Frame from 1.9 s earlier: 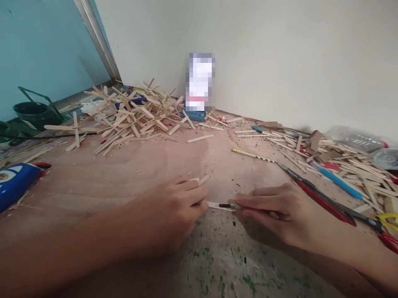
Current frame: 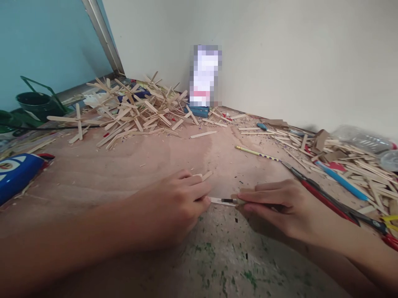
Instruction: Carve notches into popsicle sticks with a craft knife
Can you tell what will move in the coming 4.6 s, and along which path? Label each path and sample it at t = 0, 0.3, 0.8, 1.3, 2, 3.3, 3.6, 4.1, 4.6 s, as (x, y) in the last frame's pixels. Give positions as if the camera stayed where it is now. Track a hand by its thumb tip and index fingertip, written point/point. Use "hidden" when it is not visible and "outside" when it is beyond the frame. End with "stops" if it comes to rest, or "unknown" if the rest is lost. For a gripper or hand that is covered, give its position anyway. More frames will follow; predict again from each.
craft knife: (237, 201) (237, 203) (236, 199) (235, 201) (234, 198) (237, 189) (237, 198) (234, 200) (232, 199)
right hand: (245, 204)/(230, 202) (248, 205)/(231, 201) (255, 205)/(238, 198) (255, 207)/(237, 199) (258, 205)/(238, 195) (257, 193)/(240, 189) (246, 201)/(233, 195) (240, 204)/(226, 198) (238, 203)/(223, 198)

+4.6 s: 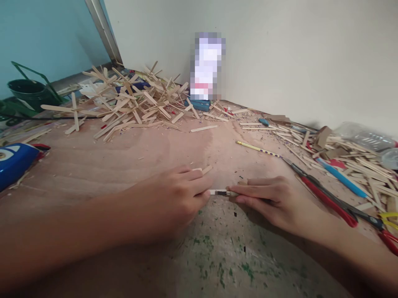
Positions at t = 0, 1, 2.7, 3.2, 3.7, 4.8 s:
craft knife: (231, 194) (234, 192) (241, 178) (243, 178) (245, 190) (251, 170)
wooden popsicle stick: (216, 192) (217, 192) (217, 195) (217, 195) (217, 195) (213, 204)
right hand: (238, 198)/(223, 192) (241, 196)/(228, 191) (244, 180)/(233, 177) (245, 179)/(234, 176) (252, 187)/(241, 196) (255, 169)/(246, 178)

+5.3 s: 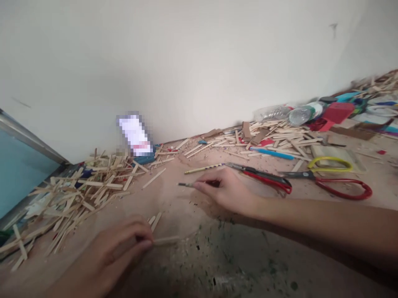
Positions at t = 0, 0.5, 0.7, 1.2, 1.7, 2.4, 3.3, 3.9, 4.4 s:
craft knife: (195, 186) (189, 184) (186, 216) (185, 237) (182, 240) (181, 241) (180, 244) (182, 241) (177, 242)
wooden popsicle stick: (163, 241) (174, 250) (177, 251) (176, 251) stops
left hand: (154, 239)/(152, 249) (162, 248)/(162, 264) (157, 243)/(165, 256) (164, 247)/(162, 259) (162, 253)/(158, 268) (164, 255)/(159, 267) stops
right hand: (194, 182)/(196, 193) (191, 184)/(191, 191) (187, 212)/(187, 220) (187, 235)/(190, 248) (190, 237)/(181, 243) (187, 239)/(180, 248) (187, 241)/(178, 249) (189, 238)/(181, 241) (183, 240)/(182, 245)

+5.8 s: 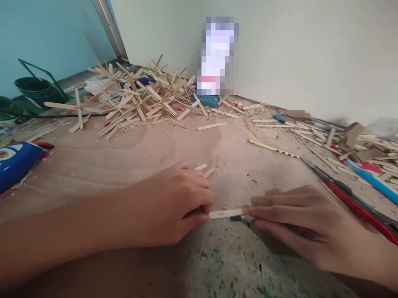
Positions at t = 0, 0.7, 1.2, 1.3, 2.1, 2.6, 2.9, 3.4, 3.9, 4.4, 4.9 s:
craft knife: (248, 219) (245, 214) (245, 214) (245, 214) (240, 214) (242, 216) (240, 215) (244, 212) stops
left hand: (207, 219)/(200, 229) (196, 194)/(206, 211) (195, 210)/(199, 220) (195, 211)/(197, 222) (195, 216)/(193, 224) (195, 217)/(195, 223) (192, 216)/(191, 224) (195, 214)/(189, 224) (204, 214)/(190, 226) (196, 212)/(191, 224) (193, 213)/(189, 224)
right hand: (260, 220)/(242, 220) (261, 216)/(245, 214) (265, 220)/(249, 217) (265, 221)/(248, 215) (251, 223)/(241, 215) (268, 237)/(248, 218) (251, 221)/(241, 219) (264, 223)/(249, 213) (257, 221)/(244, 215) (254, 217)/(243, 213) (252, 217)/(241, 215)

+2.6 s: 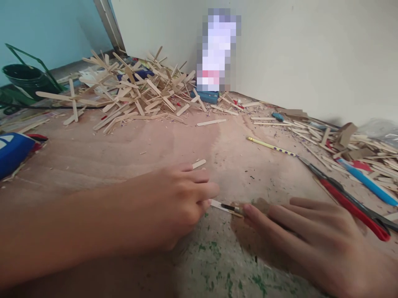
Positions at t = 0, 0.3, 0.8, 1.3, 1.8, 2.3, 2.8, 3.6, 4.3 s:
left hand: (193, 211)/(194, 217) (191, 210)/(190, 218) (194, 208)/(188, 218) (203, 208)/(189, 220) (195, 207)/(190, 217) (192, 208)/(188, 218) (194, 207)/(189, 217) (190, 208)/(189, 217) (190, 207)/(189, 216)
right hand: (265, 230)/(246, 212) (249, 215)/(239, 213) (262, 217)/(247, 207) (255, 215)/(242, 209) (252, 211)/(242, 207) (250, 211)/(239, 209) stops

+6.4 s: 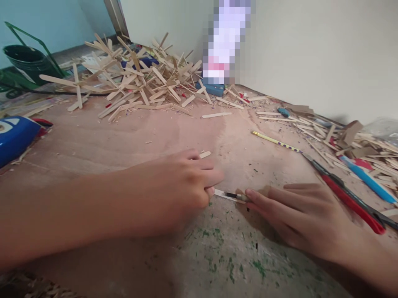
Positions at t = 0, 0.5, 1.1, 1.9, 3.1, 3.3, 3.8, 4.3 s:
left hand: (194, 196)/(193, 206) (194, 197)/(195, 202) (194, 198)/(195, 202) (194, 198)/(197, 201) (198, 196)/(199, 201) (197, 196)/(199, 201) (199, 194)/(200, 199) (195, 197)/(195, 204)
right hand: (254, 204)/(244, 196) (253, 203)/(244, 199) (253, 205)/(244, 202) (262, 215)/(248, 201) (254, 205)/(246, 208) (258, 214)/(248, 199) (252, 209)/(246, 206) (253, 205)/(242, 211)

